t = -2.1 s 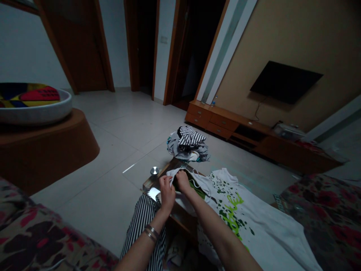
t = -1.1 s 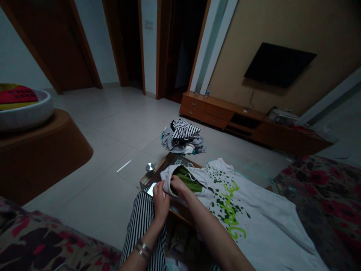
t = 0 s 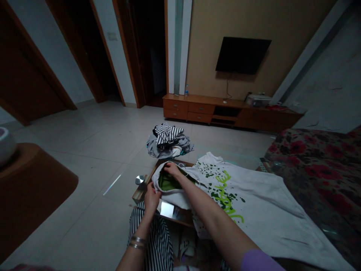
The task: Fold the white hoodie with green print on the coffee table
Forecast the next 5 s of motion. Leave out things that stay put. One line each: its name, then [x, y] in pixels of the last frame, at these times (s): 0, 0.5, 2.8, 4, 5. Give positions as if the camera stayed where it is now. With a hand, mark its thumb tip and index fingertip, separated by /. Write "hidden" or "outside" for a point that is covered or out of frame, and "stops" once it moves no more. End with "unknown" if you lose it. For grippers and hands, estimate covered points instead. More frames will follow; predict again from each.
white hoodie with green print: [232, 198] [231, 201] [239, 202] [230, 202] [229, 203]
left hand: [159, 191]/[153, 183] [153, 185]/[148, 182] unknown
right hand: [165, 169]/[161, 167] [169, 179]/[165, 178] [169, 199]/[171, 188] [176, 179]/[175, 172] [171, 184]/[168, 182]

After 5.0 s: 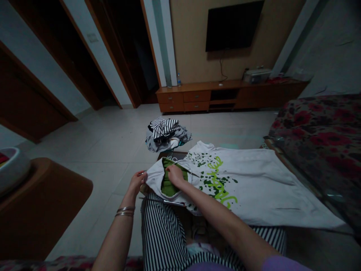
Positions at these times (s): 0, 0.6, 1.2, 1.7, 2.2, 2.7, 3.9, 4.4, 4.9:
left hand: [148, 174]/[146, 172] [147, 176]/[145, 172] [165, 183]/[163, 170] [155, 189]/[158, 179] [164, 175]/[164, 167] [166, 174]/[167, 166] [167, 175]/[167, 169] [154, 171]/[149, 169] [158, 160]/[157, 159]
right hand: [170, 174]/[166, 173] [166, 194]/[166, 194] [185, 158]/[183, 156] [185, 161]/[183, 159] [178, 182]/[172, 180] [189, 169]/[185, 166] [215, 160]/[217, 158] [269, 187]/[267, 181] [297, 191]/[296, 189]

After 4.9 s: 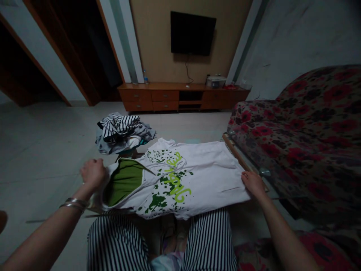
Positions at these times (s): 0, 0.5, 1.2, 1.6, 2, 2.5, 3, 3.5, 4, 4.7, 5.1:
white hoodie with green print: [182, 176] [179, 175] [185, 159] [188, 158] [187, 159] [185, 164] [185, 165] [184, 166] stops
left hand: [106, 166]/[106, 163] [160, 142]/[156, 141] [180, 140]/[179, 133] [191, 194]/[197, 184] [175, 199]/[181, 195] [171, 214]/[180, 212] [163, 171]/[165, 166] [156, 173]/[155, 166] [154, 183]/[154, 173] [157, 210]/[157, 203] [156, 209]/[157, 201]
right hand: [242, 175]/[242, 173] [222, 142]/[225, 140] [230, 135]/[230, 133] [249, 164]/[247, 164] [261, 176]/[260, 174] [218, 157]/[218, 152] [187, 151]/[185, 151] [190, 151]/[188, 151] [204, 179]/[200, 170] [190, 211]/[182, 206] [193, 212]/[183, 204]

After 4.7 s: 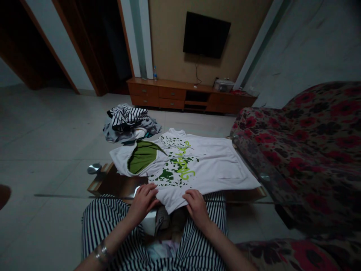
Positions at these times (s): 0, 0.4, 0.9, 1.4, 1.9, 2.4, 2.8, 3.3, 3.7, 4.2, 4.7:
white hoodie with green print: [185, 163] [185, 161] [186, 161] [185, 161] [185, 161] [186, 163] [188, 172] [190, 156] [188, 146] [188, 148] [185, 152]
left hand: [158, 199]/[158, 192] [157, 198]/[159, 191] [153, 193]/[158, 189] [155, 192]/[158, 189] [167, 201]/[179, 194] [166, 204]/[175, 196] [158, 209]/[165, 201] [174, 139]/[173, 143] [173, 122]/[172, 130] [180, 122]/[179, 127] [175, 129]/[173, 131]
right hand: [190, 203]/[182, 197] [192, 205]/[183, 196] [190, 202]/[183, 195] [188, 201]/[182, 195] [234, 191]/[234, 177] [257, 202]/[254, 193] [270, 206]/[265, 202] [252, 156]/[249, 157] [239, 142]/[235, 142] [233, 145]/[230, 145] [233, 147]/[232, 147]

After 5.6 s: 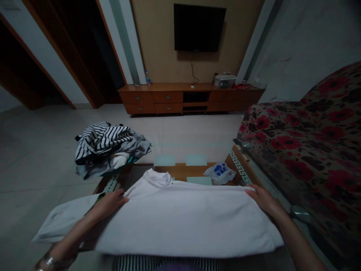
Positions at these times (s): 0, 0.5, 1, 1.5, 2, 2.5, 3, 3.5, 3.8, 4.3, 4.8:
white hoodie with green print: [172, 218] [166, 232] [165, 225] [155, 224] [153, 228] [154, 227] [154, 226] [154, 221] stops
left hand: [129, 196]/[126, 197] [142, 180]/[147, 177] [150, 173]/[148, 174] [128, 190]/[130, 188] [127, 205]/[130, 197] [126, 207]/[130, 198] [129, 199]/[125, 201] [129, 191]/[122, 193] [127, 189]/[129, 187] [156, 187]/[159, 187] [157, 178]/[156, 180]
right hand: [247, 190]/[246, 189] [178, 184]/[171, 184] [168, 179]/[166, 176] [150, 186]/[154, 183] [154, 192]/[143, 189] [147, 193]/[144, 197] [144, 184]/[145, 179] [144, 171]/[146, 170] [166, 173]/[165, 175] [165, 192]/[166, 188] [167, 191]/[166, 189]

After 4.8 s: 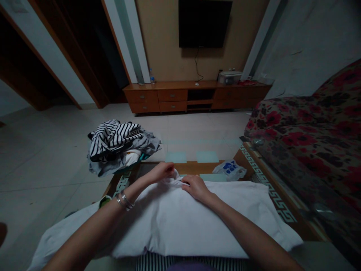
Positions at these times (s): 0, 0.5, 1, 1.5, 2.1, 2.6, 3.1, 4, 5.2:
white hoodie with green print: [175, 218] [174, 216] [175, 216] [175, 216] [175, 213] [178, 210] [179, 208] [183, 200] [173, 210]
left hand: [172, 174]/[171, 175] [173, 173]/[172, 174] [173, 178]/[175, 175] [176, 180]/[177, 177] [178, 168]/[175, 170] [176, 167]/[175, 168] [175, 165]/[174, 169] [199, 189]/[199, 177] [145, 187]/[146, 181]
right hand: [182, 187]/[181, 185] [183, 186]/[183, 185] [182, 186]/[184, 186] [183, 185]/[186, 185] [185, 179]/[186, 180] [229, 192]/[229, 191] [254, 177]/[255, 184] [255, 190]/[255, 182] [170, 178]/[170, 174]

